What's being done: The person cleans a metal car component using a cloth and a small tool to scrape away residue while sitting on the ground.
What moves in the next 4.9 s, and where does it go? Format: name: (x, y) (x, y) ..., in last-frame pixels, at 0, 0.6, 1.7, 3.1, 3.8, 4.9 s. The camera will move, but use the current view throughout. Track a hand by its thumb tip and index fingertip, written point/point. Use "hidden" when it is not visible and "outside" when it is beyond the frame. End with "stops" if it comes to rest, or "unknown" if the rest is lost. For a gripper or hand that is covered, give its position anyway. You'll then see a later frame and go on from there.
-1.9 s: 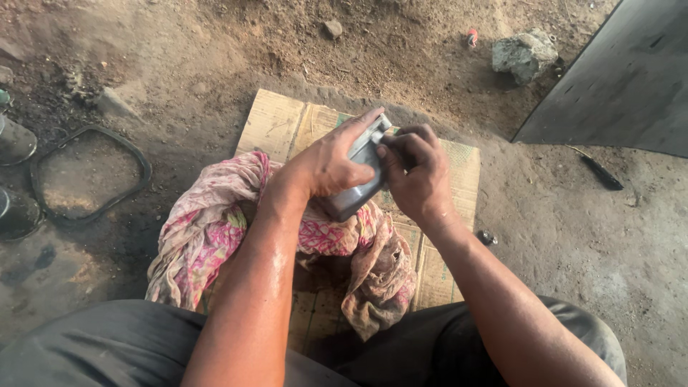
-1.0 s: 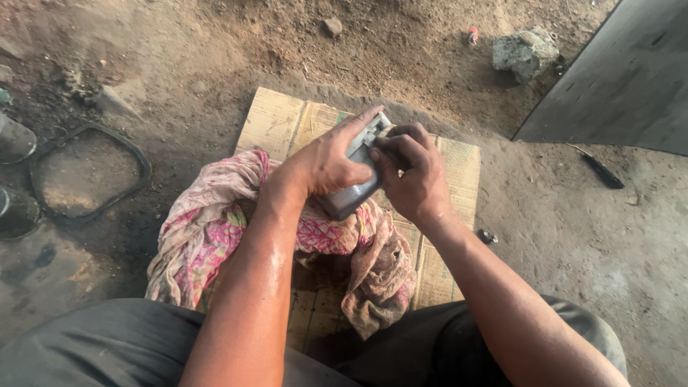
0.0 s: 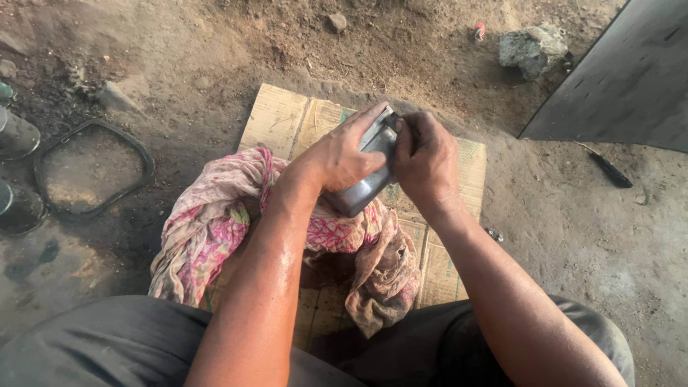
grey metal engine cover: (367, 167) (369, 167) (369, 168) (368, 169) (374, 181) (379, 161)
left hand: (375, 162)/(376, 98) (379, 161)/(378, 99) (377, 161)/(376, 99) (379, 161)/(377, 100) (395, 165)/(398, 127) (342, 132)/(347, 157)
right hand: (399, 123)/(403, 124) (404, 127)/(406, 123) (399, 130)/(400, 126) (404, 131)/(405, 129) (426, 116)/(410, 120) (408, 139)/(410, 108)

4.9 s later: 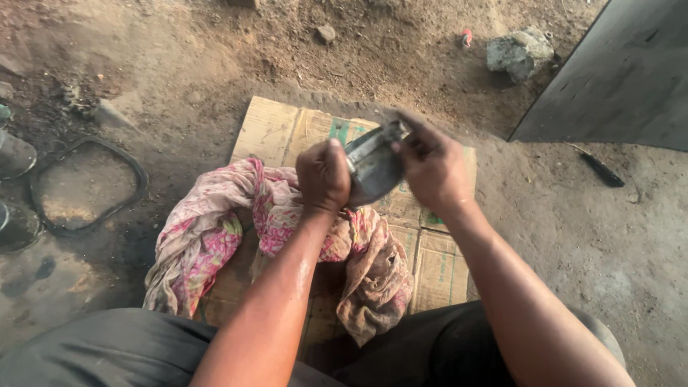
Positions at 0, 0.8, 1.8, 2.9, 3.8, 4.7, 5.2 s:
grey metal engine cover: (371, 164) (358, 142) (361, 142) (365, 132) (360, 139) (317, 117) (357, 127)
pink patterned cloth: (282, 226) (282, 226) (282, 226) (272, 206) (285, 214) (272, 216) (288, 213)
left hand: (333, 137)/(340, 162) (314, 132)/(328, 148) (321, 133)/(334, 150) (354, 129)/(353, 140) (386, 144)/(380, 154) (355, 117)/(363, 121) (383, 124)/(398, 123)
right hand: (399, 142)/(400, 111) (374, 153)/(359, 133) (371, 153)/(355, 141) (338, 210)/(351, 149) (408, 142)/(412, 148) (357, 157)/(358, 138) (387, 139)/(376, 109)

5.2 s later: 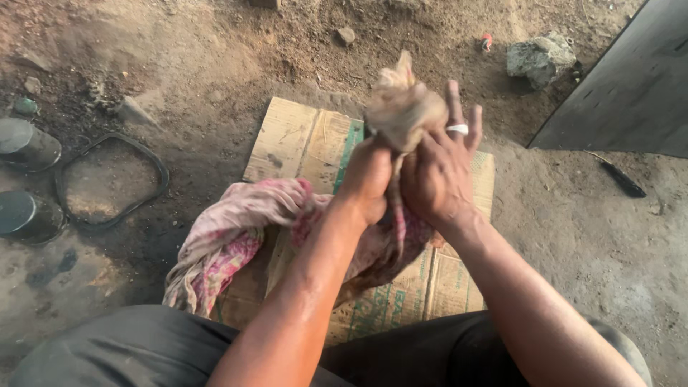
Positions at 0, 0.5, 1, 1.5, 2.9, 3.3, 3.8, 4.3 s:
grey metal engine cover: (371, 131) (322, 91) (339, 91) (346, 100) (369, 166) (385, 174) stops
pink patterned cloth: (301, 215) (325, 225) (333, 234) (334, 238) (348, 254) stops
small grey scraping tool: hidden hidden hidden hidden (436, 125) (420, 130) stops
left hand: (397, 128)/(412, 127) (254, 47)/(306, 50) (291, 70)/(329, 63) (321, 89)/(344, 83) (358, 101)/(374, 117) (379, 113)/(392, 118) stops
right hand: (401, 143)/(390, 113) (389, 181)/(368, 141) (363, 202)/(361, 147) (355, 195)/(347, 174) (424, 140)/(444, 102) (406, 139)/(443, 100) (400, 141)/(431, 122) (406, 139)/(437, 112)

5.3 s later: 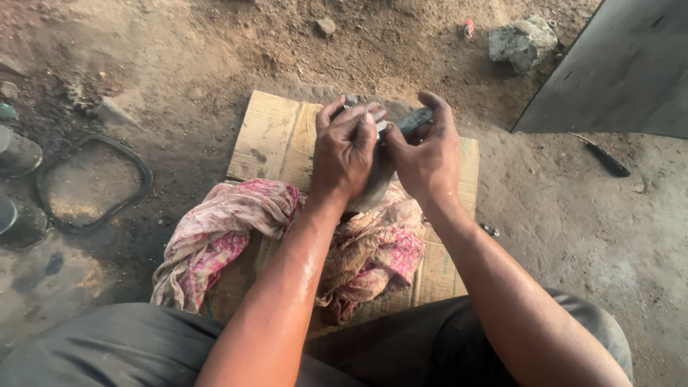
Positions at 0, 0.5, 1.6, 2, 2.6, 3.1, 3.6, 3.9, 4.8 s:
grey metal engine cover: (377, 170) (376, 169) (369, 150) (370, 153) (368, 157) stops
left hand: (369, 114)/(380, 115) (368, 113)/(380, 113) (356, 151)/(350, 95) (357, 151)/(353, 95) (355, 150)/(364, 101) (358, 146)/(367, 103) (355, 147)/(366, 105) (354, 146)/(368, 105) (346, 139)/(366, 108)
right hand: (390, 131)/(424, 94) (391, 136)/(425, 100) (391, 149)/(400, 134) (384, 149)/(382, 129) (383, 142)/(385, 124) (388, 122)/(387, 117) (385, 131)/(383, 125) (382, 133)/(381, 134) (376, 136)/(375, 133)

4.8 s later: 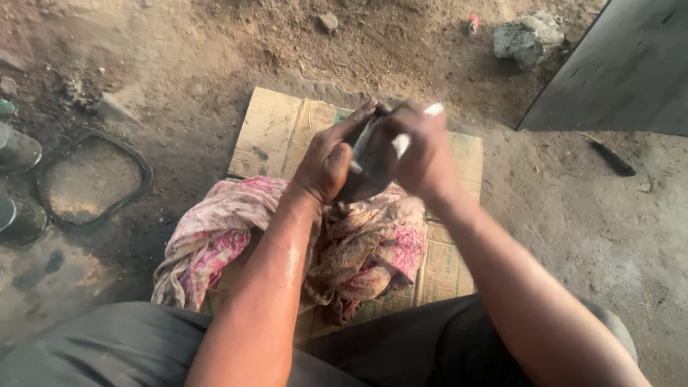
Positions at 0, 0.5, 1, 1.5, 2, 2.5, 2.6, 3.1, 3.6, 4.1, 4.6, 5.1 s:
grey metal engine cover: (369, 159) (368, 161) (368, 157) (366, 158) (360, 149) (370, 155) (364, 154) (369, 140) (365, 145) (363, 158) stops
left hand: (349, 137)/(368, 107) (341, 144)/(373, 115) (345, 138)/(368, 114) (347, 137)/(367, 118) (344, 136)/(366, 122) (345, 136)/(364, 119) stops
right hand: (379, 134)/(377, 132) (371, 141)/(368, 138) (376, 140)/(375, 139) (374, 141)/(375, 137) (366, 156)/(370, 153) (396, 132)/(392, 119) (389, 138)/(385, 125) (374, 151)/(369, 140) (378, 148)/(373, 138) (378, 146)/(373, 138) (377, 140)/(373, 132) (375, 143)/(371, 139)

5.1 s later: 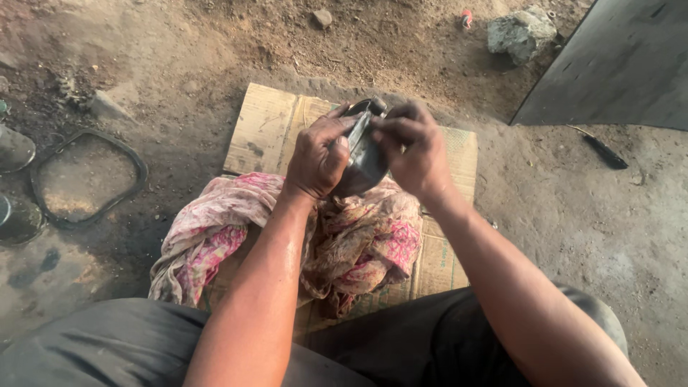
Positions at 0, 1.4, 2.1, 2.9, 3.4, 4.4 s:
grey metal engine cover: (362, 152) (362, 154) (365, 155) (376, 135) (354, 150) (374, 163)
left hand: (345, 139)/(355, 119) (344, 144)/(355, 123) (351, 142)/(356, 124) (285, 237)/(249, 174) (294, 330)/(184, 230) (351, 140)/(353, 158)
right hand: (371, 140)/(367, 136) (372, 146)/(367, 136) (382, 141)/(379, 132) (426, 123)/(416, 99) (409, 144)/(399, 129) (393, 139)/(394, 126)

